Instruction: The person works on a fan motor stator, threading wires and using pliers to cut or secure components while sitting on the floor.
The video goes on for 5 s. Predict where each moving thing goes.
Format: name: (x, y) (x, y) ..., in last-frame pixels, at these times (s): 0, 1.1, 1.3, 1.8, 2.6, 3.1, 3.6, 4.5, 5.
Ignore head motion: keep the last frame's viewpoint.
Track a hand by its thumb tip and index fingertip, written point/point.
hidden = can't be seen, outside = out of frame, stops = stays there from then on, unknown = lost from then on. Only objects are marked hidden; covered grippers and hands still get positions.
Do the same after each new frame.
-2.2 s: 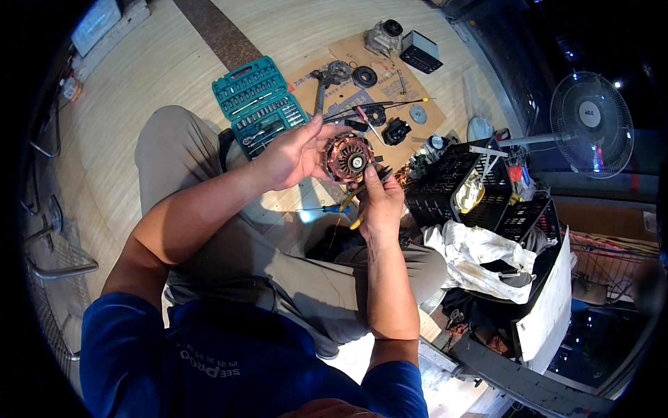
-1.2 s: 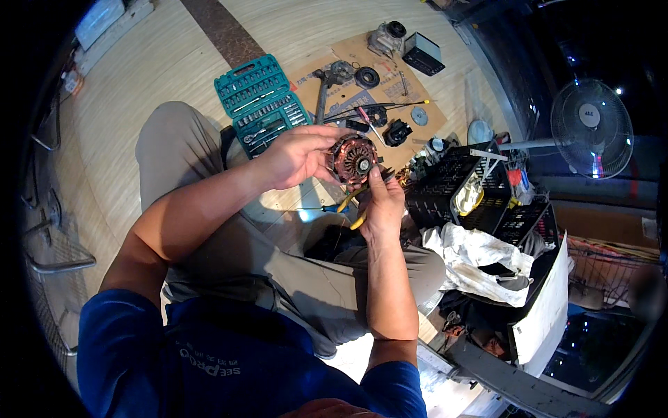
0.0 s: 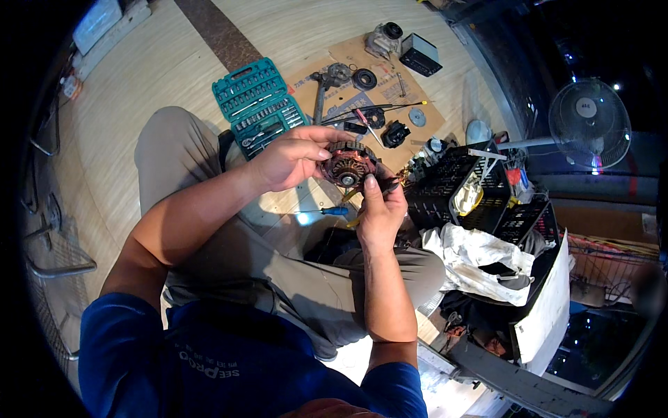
copper-wound fan motor stator: (350, 165) (352, 166) (350, 165) (348, 164) (349, 165) (350, 164) (350, 165) (340, 155) (339, 168)
yellow-handled pliers: (372, 195) (364, 197) (364, 197) (364, 196) (366, 195) (366, 195) (365, 195) (389, 196) (352, 188)
left hand: (324, 151)/(353, 140) (335, 145)/(353, 145) (335, 145)/(354, 142) (335, 143)/(355, 143) (334, 143)/(355, 143) (334, 142)/(356, 141) (335, 144)/(356, 143) (328, 140)/(343, 133) (331, 160)/(340, 150)
right hand: (369, 176)/(370, 162) (373, 170)/(367, 164) (372, 170)/(367, 163) (372, 169)/(366, 165) (372, 170)/(367, 164) (373, 172)/(369, 163) (372, 171)/(369, 162) (407, 176)/(388, 173) (359, 198)/(366, 193)

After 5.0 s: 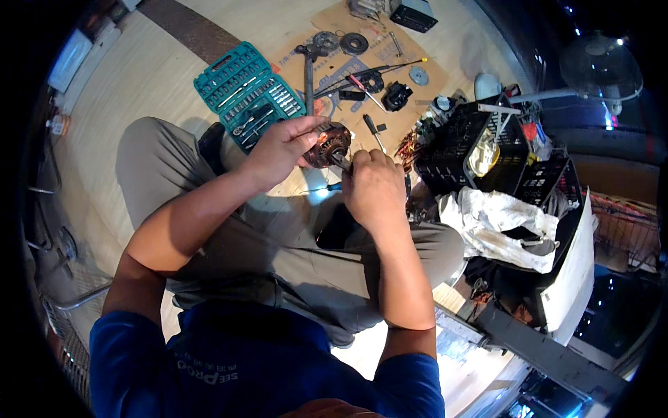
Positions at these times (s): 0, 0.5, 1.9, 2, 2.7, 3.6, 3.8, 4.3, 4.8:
yellow-handled pliers: (345, 164) (345, 163) (344, 163) (351, 162) (349, 156) (359, 155) (358, 155) (358, 154) (351, 157)
left hand: (315, 137)/(326, 124) (320, 146)/(329, 132) (317, 144)/(329, 131) (317, 143)/(329, 131) (321, 152)/(328, 130) (322, 156)/(328, 127) (322, 158)/(328, 129) (319, 160)/(328, 133) (323, 155)/(332, 138)
right hand: (355, 174)/(362, 167) (359, 169)/(363, 165) (354, 175)/(356, 172) (356, 172)/(358, 169) (336, 156)/(341, 154) (349, 159)/(356, 155) (346, 161)/(354, 156) (352, 159)/(361, 153) (353, 164)/(358, 145)

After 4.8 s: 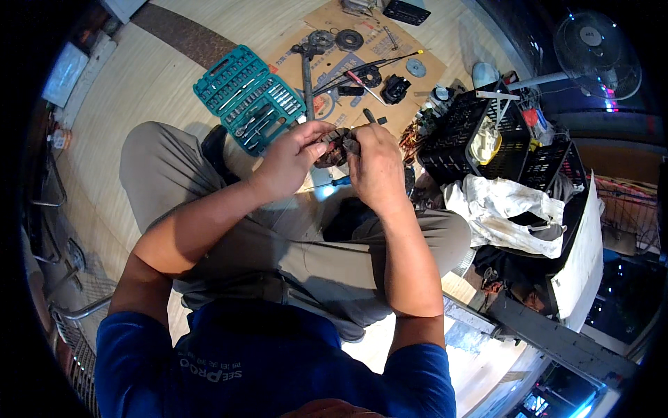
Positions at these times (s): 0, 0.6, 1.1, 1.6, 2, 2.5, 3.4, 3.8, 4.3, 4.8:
copper-wound fan motor stator: (333, 147) (331, 160) (336, 162) (335, 157) (329, 156) (333, 147) (323, 151) (320, 142) (322, 140) (327, 143)
yellow-handled pliers: (352, 146) (351, 144) (362, 138) (357, 146) (343, 163) (383, 144) (376, 143) (374, 147) (372, 146) (367, 153)
left hand: (325, 146)/(333, 130) (331, 158)/(340, 143) (328, 155)/(340, 137) (328, 155)/(339, 133) (324, 152)/(334, 134) (320, 144)/(333, 123) (320, 130)/(326, 127) (312, 123)/(321, 116) (308, 112)/(321, 112) (298, 101)/(327, 116)
right hand: (354, 153)/(358, 134) (354, 146)/(354, 135) (357, 140)/(360, 132) (352, 147)/(356, 137) (355, 159)/(341, 142) (366, 137)/(368, 129) (350, 139)/(345, 137) stops

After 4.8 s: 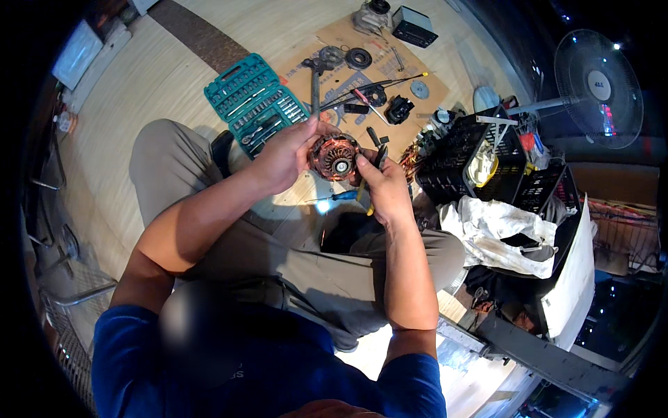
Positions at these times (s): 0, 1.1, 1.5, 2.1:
copper-wound fan motor stator: (336, 158) (356, 150) stops
left hand: (314, 116)/(338, 133) (333, 143)/(349, 138) (328, 138)/(347, 139) (327, 138)/(345, 143)
right hand: (357, 157)/(350, 156) (374, 148)/(363, 140) stops

